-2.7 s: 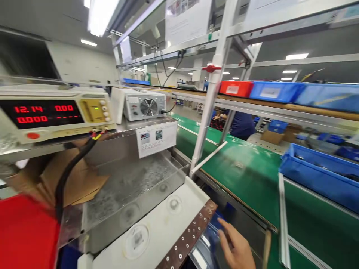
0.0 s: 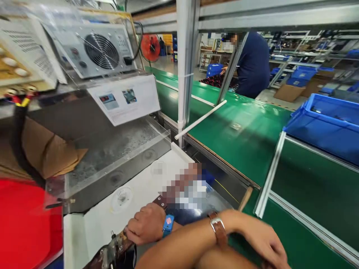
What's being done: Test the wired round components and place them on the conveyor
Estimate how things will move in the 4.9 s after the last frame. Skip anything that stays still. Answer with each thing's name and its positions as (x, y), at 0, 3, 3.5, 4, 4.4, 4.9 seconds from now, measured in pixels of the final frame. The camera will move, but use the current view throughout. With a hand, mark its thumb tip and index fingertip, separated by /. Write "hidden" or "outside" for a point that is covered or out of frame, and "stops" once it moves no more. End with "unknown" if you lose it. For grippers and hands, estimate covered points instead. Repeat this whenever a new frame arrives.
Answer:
round component with red and black wires: hidden (185, 256) (103, 210) (86, 225) (88, 219) (113, 205)
right hand: (126, 232)/(136, 226) (158, 264)/(161, 221) (107, 209)/(116, 202) (122, 205)/(119, 194) (113, 209)/(117, 200) (117, 208)/(122, 198)

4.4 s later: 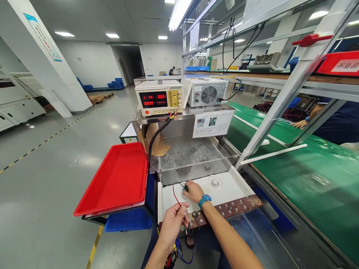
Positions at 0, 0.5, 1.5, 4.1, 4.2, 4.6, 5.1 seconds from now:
round component with red and black wires: (186, 188) (186, 189) (186, 190) (320, 171) stops
round component with red and black wires: hidden hidden hidden hidden outside (210, 187) (185, 189)
right hand: (184, 192)/(185, 187) (185, 193)/(187, 188) (185, 194)/(187, 188) outside outside (206, 191)/(204, 181) (179, 191)/(189, 188)

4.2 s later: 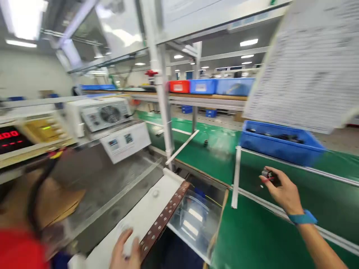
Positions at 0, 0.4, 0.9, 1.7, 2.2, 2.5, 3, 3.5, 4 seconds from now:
round component with red and black wires: (269, 176) (134, 212) (113, 237) (119, 235) stops
left hand: (137, 236)/(134, 231) (155, 247)/(155, 239) outside (129, 239)/(132, 246) (131, 242)/(134, 247) (133, 242)/(134, 249) (133, 244)/(133, 252) stops
right hand: (262, 178)/(264, 168) (134, 218)/(131, 208) (111, 244)/(127, 226) (121, 240)/(124, 227) (120, 241)/(124, 227) (121, 240)/(125, 227) (121, 241)/(124, 228) stops

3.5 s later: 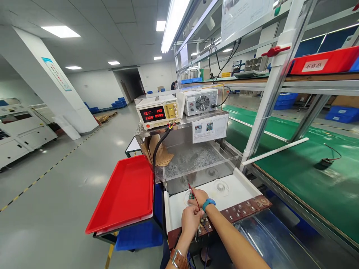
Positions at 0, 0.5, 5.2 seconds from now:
round component with red and black wires: (191, 196) (192, 195) (341, 173)
left hand: (202, 212)/(201, 216) (201, 211)/(201, 215) (221, 217)/(213, 203)
right hand: (190, 201)/(192, 194) (190, 200)/(192, 194) outside

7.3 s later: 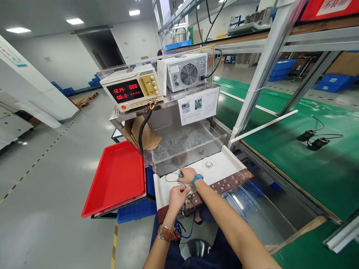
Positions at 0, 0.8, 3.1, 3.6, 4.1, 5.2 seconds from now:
round component with red and black wires: (181, 175) (181, 174) (324, 155) (317, 147) stops
round component with red and black wires: hidden hidden outside outside outside (183, 177)
right hand: (178, 179)/(181, 173) (178, 180)/(181, 173) (319, 158)/(332, 156) outside outside (184, 179)/(184, 173)

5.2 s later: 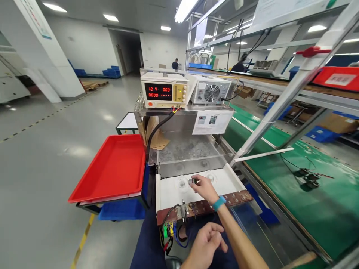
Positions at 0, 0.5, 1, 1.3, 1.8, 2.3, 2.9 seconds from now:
round component with red and black wires: (193, 182) (181, 180) (183, 182) (184, 181) (185, 180) stops
left hand: (218, 231)/(223, 231) (202, 227)/(204, 226) (205, 220)/(207, 227) (192, 199)/(195, 209) (193, 193)/(189, 196) (193, 193)/(192, 192) (197, 194)/(195, 193)
right hand: (191, 185)/(190, 179) (179, 180)/(183, 183) (183, 186)/(181, 180) stops

